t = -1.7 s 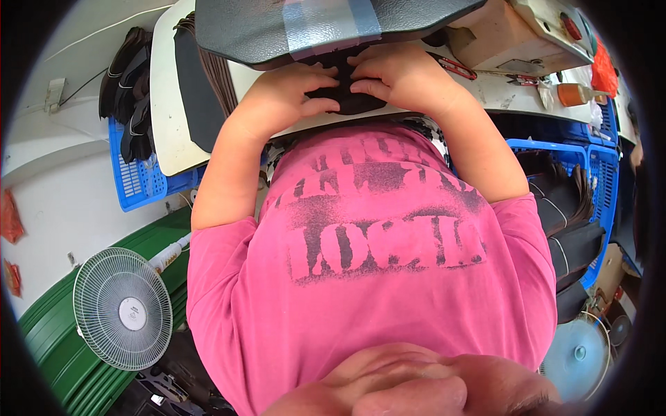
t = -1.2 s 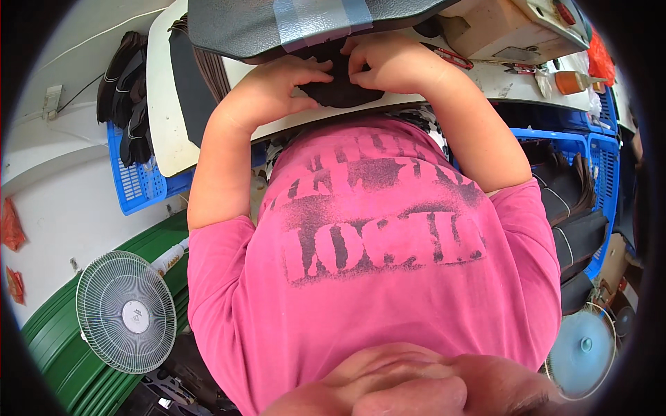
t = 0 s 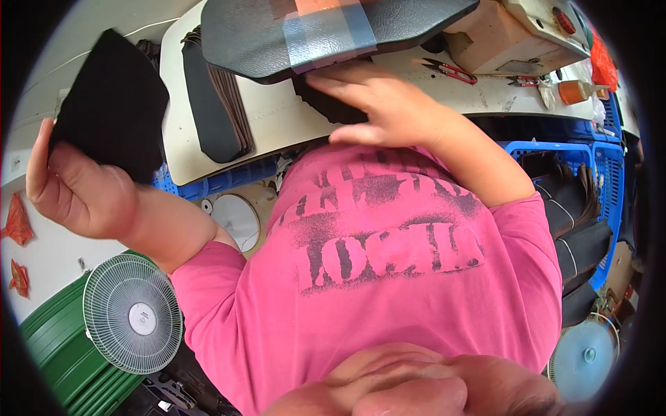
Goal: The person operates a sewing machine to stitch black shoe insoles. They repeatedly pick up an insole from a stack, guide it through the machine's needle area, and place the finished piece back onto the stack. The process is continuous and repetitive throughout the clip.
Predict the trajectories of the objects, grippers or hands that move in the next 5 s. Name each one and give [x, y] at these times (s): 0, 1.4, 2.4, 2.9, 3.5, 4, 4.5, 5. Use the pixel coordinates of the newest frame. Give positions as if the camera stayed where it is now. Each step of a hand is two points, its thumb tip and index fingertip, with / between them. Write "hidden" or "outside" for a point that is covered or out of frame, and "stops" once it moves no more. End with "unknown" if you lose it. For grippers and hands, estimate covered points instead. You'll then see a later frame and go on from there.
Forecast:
black insole piece: [112, 104] [330, 86] [350, 77] [343, 55] [323, 8] outside outside [215, 154]
left hand: [56, 144]/[48, 123] [319, 2]/outside [329, 1]/outside [327, 6]/outside [340, 44]/outside outside [262, 3]/outside [177, 116]/[216, 91]
right hand: [341, 137]/[317, 82] [384, 123]/[338, 109] [392, 141]/[356, 123] [390, 113]/[360, 106] [365, 79]/[346, 94] [369, 93]/[350, 100] [369, 86]/[338, 99] [254, 169]/[223, 162]

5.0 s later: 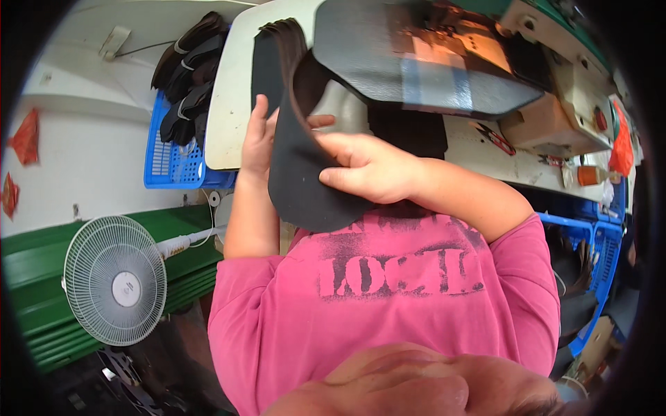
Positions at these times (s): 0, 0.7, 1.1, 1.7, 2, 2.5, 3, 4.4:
black insole piece: [297, 151] [275, 96] [276, 106] [281, 104] stops
black insole piece: [408, 131] [408, 131] [408, 131] [408, 131] [429, 140] [262, 33] [377, 108] [437, 137]
left hand: [258, 98]/[303, 90] [269, 55]/[260, 45] [266, 73]/[247, 65] [375, 150]/[380, 131] [407, 149]/[412, 132] [233, 61]/[226, 50] outside [432, 51]/[423, 34]
right hand: [326, 178]/[294, 161] [296, 137]/[292, 110] [333, 162]/[321, 157] [442, 155]/[437, 136] [439, 141]/[437, 130] [422, 133]/[415, 120] [361, 217]/[340, 166] [447, 176]/[418, 158]

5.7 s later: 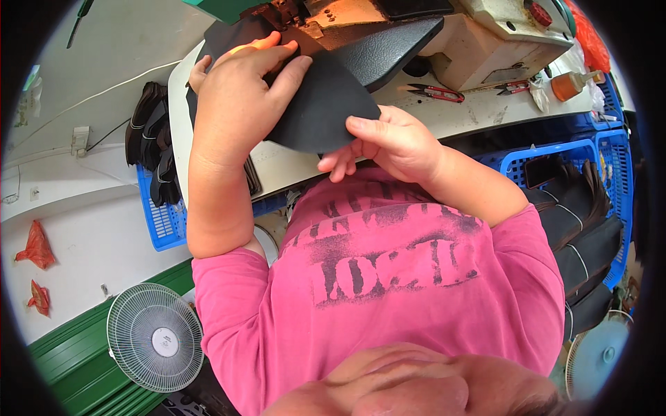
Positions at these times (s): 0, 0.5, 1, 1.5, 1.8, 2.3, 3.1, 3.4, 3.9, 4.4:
black insole piece: [310, 96] [282, 58] [248, 26] [246, 124] [213, 194] [215, 149] [217, 151] [225, 151] [208, 154] [208, 154]
left hand: [303, 66]/[287, 49] [298, 68]/[270, 42] [258, 27]/[253, 14] [286, 206]/[270, 157] [189, 164]/[218, 130] [197, 110]/[189, 98] [202, 105]/[193, 98] [209, 89]/[199, 85] [237, 166]/[227, 146] [305, 159]/[305, 139]
right hand: [353, 115]/[327, 147] [344, 124]/[313, 130] [347, 129]/[318, 132] [297, 146]/[277, 150] [256, 227]/[241, 225] [240, 173]/[236, 137] [242, 181]/[238, 152] [246, 182]/[242, 151] [329, 156]/[310, 138] [366, 141]/[351, 124]

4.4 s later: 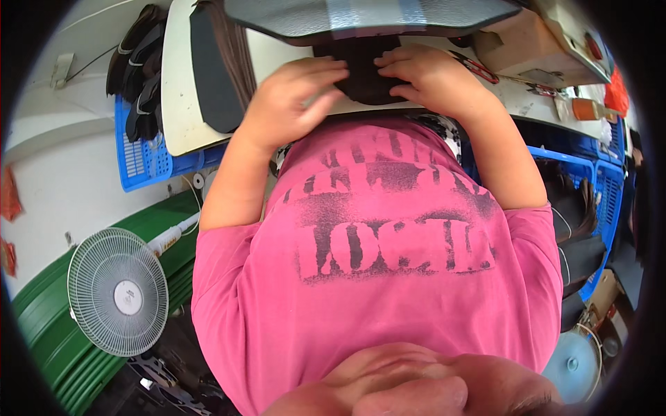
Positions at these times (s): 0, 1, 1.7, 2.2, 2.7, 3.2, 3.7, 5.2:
black insole piece: [364, 73] [171, 13] [282, 66] [348, 83] [365, 76] [378, 69] [386, 50] outside
left hand: [331, 91]/[337, 69] [158, 45]/[148, 38] outside outside outside outside outside outside
right hand: [398, 91]/[386, 70] [380, 64]/[368, 50] [287, 112]/[282, 125] [396, 143]/[335, 112] [413, 123]/[364, 96] [423, 127]/[383, 107] [437, 99]/[396, 81] [407, 58]/[375, 63]

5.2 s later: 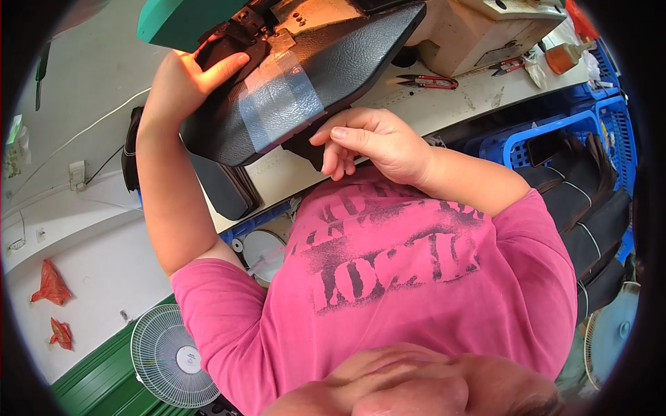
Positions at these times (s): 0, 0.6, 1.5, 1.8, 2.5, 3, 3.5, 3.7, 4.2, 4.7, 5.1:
black insole piece: [224, 54] [213, 105] [194, 182] [212, 165] [225, 172] [206, 186] stops
black insole piece: [307, 149] [307, 149] [307, 149] [307, 149] [307, 149] [307, 149] [333, 139] [331, 140] [306, 141] [175, 252] [261, 164]
left hand: [243, 58]/[225, 36] [233, 117]/[217, 85] [165, 140]/[154, 128] [193, 118]/[184, 113] [207, 141]/[198, 133] [302, 170]/[298, 153] [331, 162]/[328, 141] [332, 161]/[329, 141] [269, 124]/[268, 114] [135, 260]/[116, 213] [186, 93]/[199, 67]
right hand: [335, 130]/[313, 145] [324, 142]/[301, 158] [235, 200]/[217, 168] [239, 192]/[232, 169] [282, 201]/[268, 193] [361, 145]/[346, 129] [358, 136]/[352, 130] [360, 140]/[358, 137] [334, 122]/[327, 106] [300, 206]/[263, 150] [292, 217]/[264, 192]

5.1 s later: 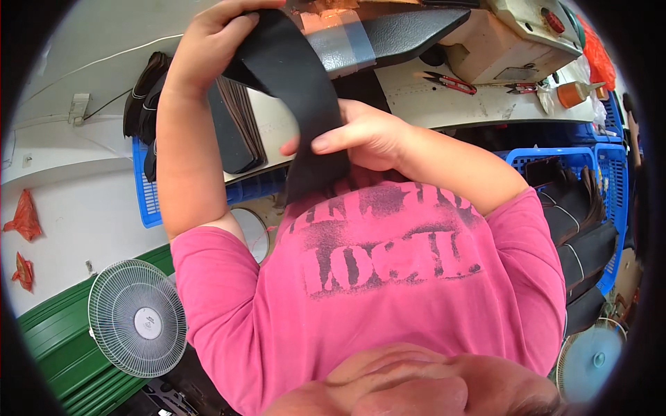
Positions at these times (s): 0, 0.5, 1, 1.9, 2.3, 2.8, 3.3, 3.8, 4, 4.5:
black insole piece: [302, 94] [297, 110] [331, 102] [345, 94] [345, 85] [335, 42] [311, 25] [267, 2] outside [241, 106]
left hand: [243, 19]/[265, 2] [273, 18]/[289, 11] [319, 26]/[321, 4] [331, 24]/[322, 6] [324, 24]/[318, 7] [343, 62]/[318, 25] [318, 37]/[295, 3] outside outside [197, 133]/[210, 101]
right hand: [317, 151]/[288, 130] [326, 163]/[300, 154] [361, 147]/[327, 127] [389, 149]/[363, 136] [391, 134]/[364, 123] [371, 91]/[350, 102] [364, 97]/[340, 101] [368, 100]/[346, 101] [367, 102]/[345, 103] [267, 156]/[246, 154]

